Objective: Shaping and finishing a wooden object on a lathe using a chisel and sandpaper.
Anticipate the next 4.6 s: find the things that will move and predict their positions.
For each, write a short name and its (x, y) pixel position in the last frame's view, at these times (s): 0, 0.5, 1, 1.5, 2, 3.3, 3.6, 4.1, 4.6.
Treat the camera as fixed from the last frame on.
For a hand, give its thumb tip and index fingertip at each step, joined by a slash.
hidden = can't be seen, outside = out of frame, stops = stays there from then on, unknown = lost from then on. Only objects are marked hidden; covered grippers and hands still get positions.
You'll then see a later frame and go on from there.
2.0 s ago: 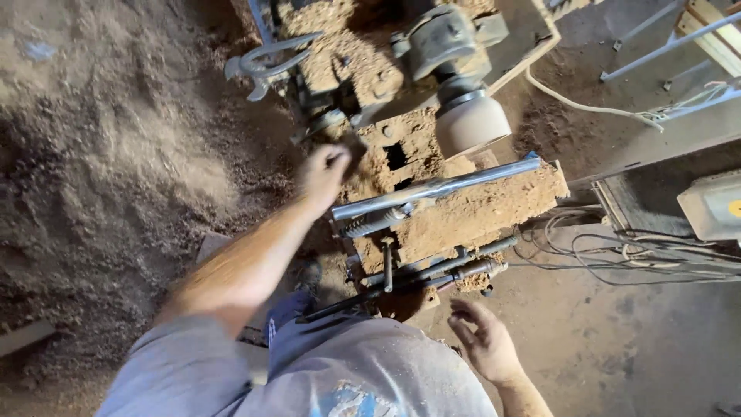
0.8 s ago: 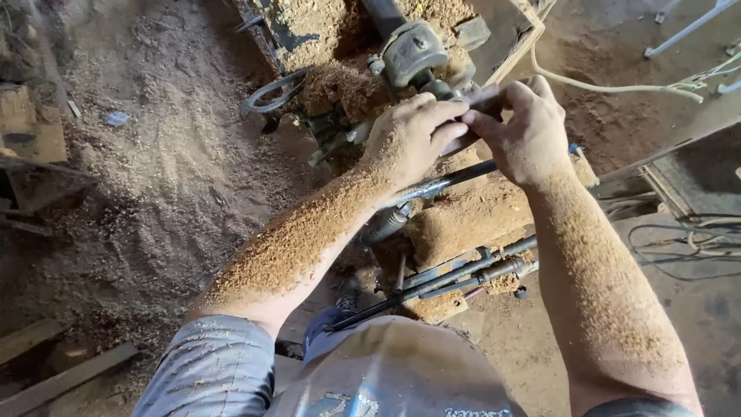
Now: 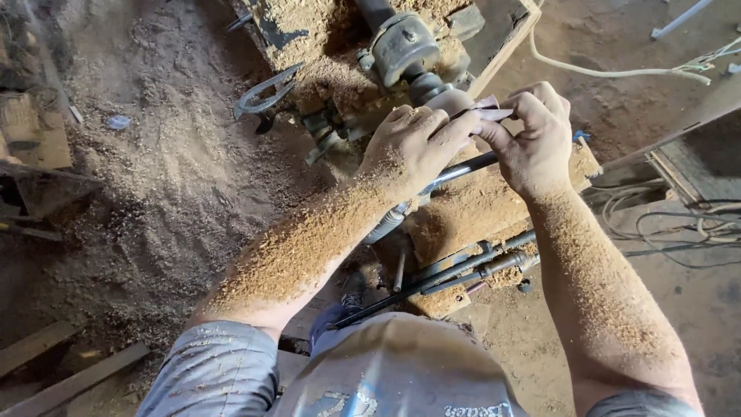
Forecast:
folded piece of sandpaper: (486, 111) (483, 120) (460, 106) (471, 127) (479, 193) (424, 170) (430, 161) (439, 153) (482, 200)
left hand: (469, 138)/(475, 108) (469, 138)/(467, 120) (458, 114)/(450, 93) (455, 137)/(444, 133) (438, 264)/(441, 264) (408, 306)/(413, 302) (414, 305)/(419, 301) (417, 312)/(422, 308) (385, 301)/(389, 300)
right hand: (470, 123)/(500, 116) (470, 124)/(498, 122) (464, 113)/(499, 117) (466, 135)/(497, 136) (489, 184)/(486, 206) (403, 181)/(409, 185) (412, 178)/(423, 184) (431, 173)/(437, 182) (499, 211)/(478, 182)

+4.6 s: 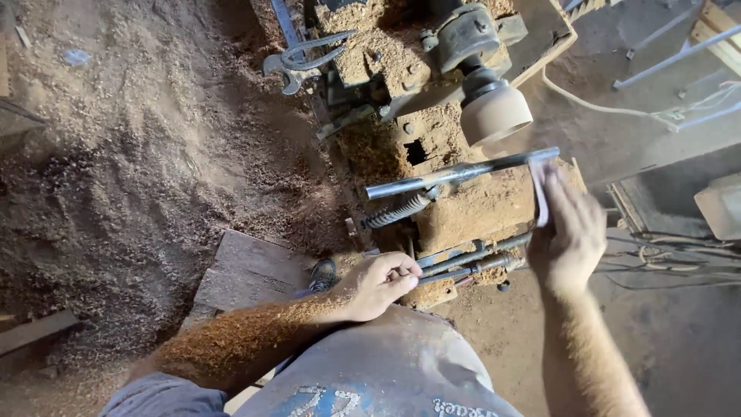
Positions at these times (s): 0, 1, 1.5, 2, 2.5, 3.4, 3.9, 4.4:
folded piece of sandpaper: (540, 191) (521, 134) (516, 135) (523, 209) (528, 150) (498, 154) (499, 155) (504, 149)
left hand: (415, 279)/(418, 279) (416, 285)/(414, 282) (424, 286)/(422, 285) (412, 278)/(410, 275) (405, 278)/(404, 276) (387, 277)/(387, 278) (384, 274)/(385, 275) (379, 272)/(380, 272)
right hand: (552, 204)/(543, 173) (506, 159)/(504, 139) (502, 157)/(496, 140) (526, 216)/(518, 193) (543, 162)/(534, 150) (504, 155)/(493, 153) (511, 153)/(495, 148) (517, 155)/(502, 150)

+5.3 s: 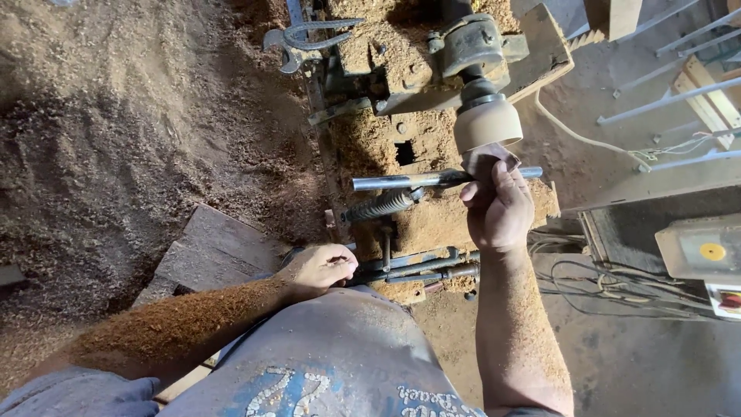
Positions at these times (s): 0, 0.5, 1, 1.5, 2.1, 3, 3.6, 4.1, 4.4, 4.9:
folded piece of sandpaper: (489, 161) (502, 166) (512, 120) (491, 103) (494, 101) (520, 133) (463, 190) (482, 114) (472, 119) (469, 129)
left hand: (355, 265)/(355, 268) (354, 264)/(354, 267) (346, 264)/(348, 268) (344, 264)/(348, 267) (337, 266)/(343, 269) (354, 269)/(356, 271) (457, 199)/(456, 207) (480, 117)/(465, 131) (459, 128)/(470, 122) (456, 134)/(464, 139)
right hand: (501, 168)/(487, 159) (523, 178)/(512, 166) (514, 155)/(510, 122) (497, 122)/(489, 101) (509, 121)/(498, 103) (523, 156)/(522, 133) (436, 245)/(452, 222) (439, 287)/(442, 268) (445, 293)/(447, 274) (441, 296)/(445, 274)

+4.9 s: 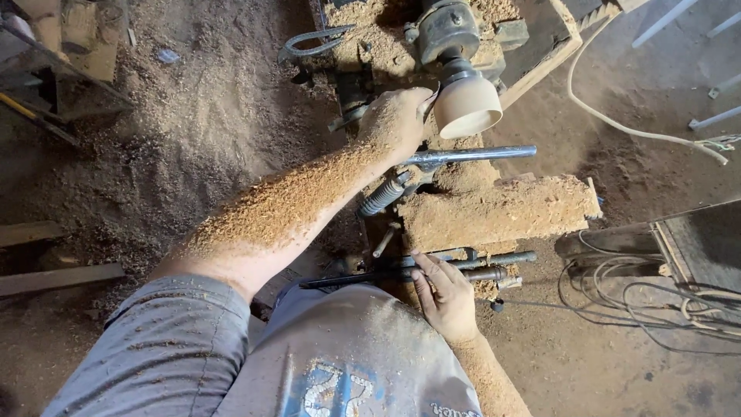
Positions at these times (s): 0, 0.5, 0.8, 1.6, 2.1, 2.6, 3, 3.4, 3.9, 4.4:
folded piece of sandpaper: (430, 102) (437, 104) (467, 230) (422, 93) (430, 99) (430, 100) (426, 118) (423, 112) (312, 114) (382, 144)
left hand: (417, 107)/(426, 113) (430, 104)/(439, 93) (448, 220)/(469, 197) (409, 95)/(416, 101) (429, 97)/(441, 88) (431, 107)/(435, 98) (432, 116)/(431, 109) (422, 94)/(427, 94) (307, 107)/(313, 101) (351, 133)/(353, 121)
right hand: (414, 275)/(415, 251) (413, 275)/(413, 253) (461, 258)/(469, 235) (371, 218)/(376, 189) (394, 259)/(392, 232) (391, 271)/(389, 243) (392, 276)/(393, 247) (387, 271)/(391, 243) (406, 282)/(409, 261) (397, 348)/(405, 332)

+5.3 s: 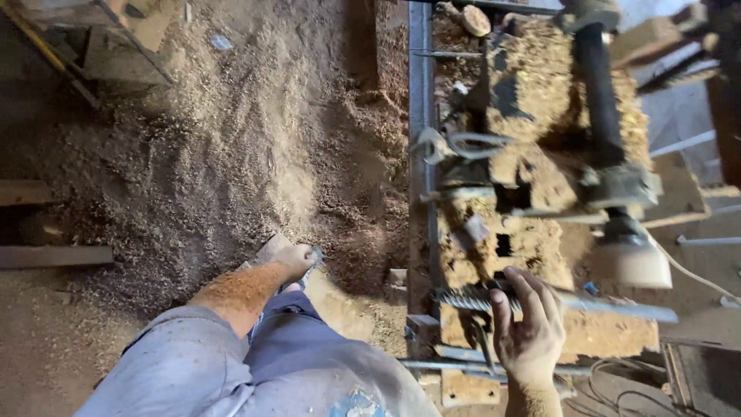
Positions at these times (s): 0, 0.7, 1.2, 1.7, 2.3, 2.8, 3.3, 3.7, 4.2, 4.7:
small grey lump of polishing wax: hidden (456, 75) (461, 79) (421, 76) (591, 260) (664, 276) (658, 274) (665, 259) (615, 241) (664, 258)
left hand: (315, 256)/(312, 259) (431, 94)/(430, 76) (465, 90)/(463, 79) (421, 70)/(422, 86) (579, 282)/(613, 238) (631, 280)/(686, 275) (618, 264)/(675, 272) (622, 256)/(679, 254) (595, 243)/(617, 225) (638, 266)/(681, 247)
right hand: (494, 294)/(505, 272) (495, 233)/(492, 239) unknown

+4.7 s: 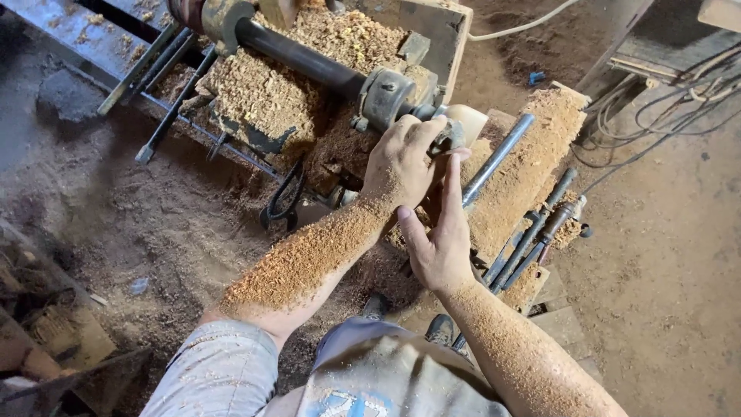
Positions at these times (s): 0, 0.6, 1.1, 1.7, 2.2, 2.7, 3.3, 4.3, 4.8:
small grey lump of polishing wax: (447, 138) (475, 153) (459, 144) (477, 160) (436, 149) (438, 143) (465, 165) hidden hidden
left hand: (449, 153)/(444, 118) (459, 161)/(481, 136) (442, 156)/(459, 129) (456, 163)/(486, 139) (446, 163)/(428, 133) (452, 161)/(430, 134) (462, 182)/(465, 151) (483, 197)/(505, 180) (498, 200)/(517, 186)
right hand: (404, 206)/(459, 152) (426, 211)/(471, 158) (407, 213)/(452, 152) (422, 212)/(466, 160) (393, 220)/(424, 163) (390, 219)/(424, 163) (422, 225)/(448, 180) (491, 204)/(486, 174) (507, 197)/(493, 170)

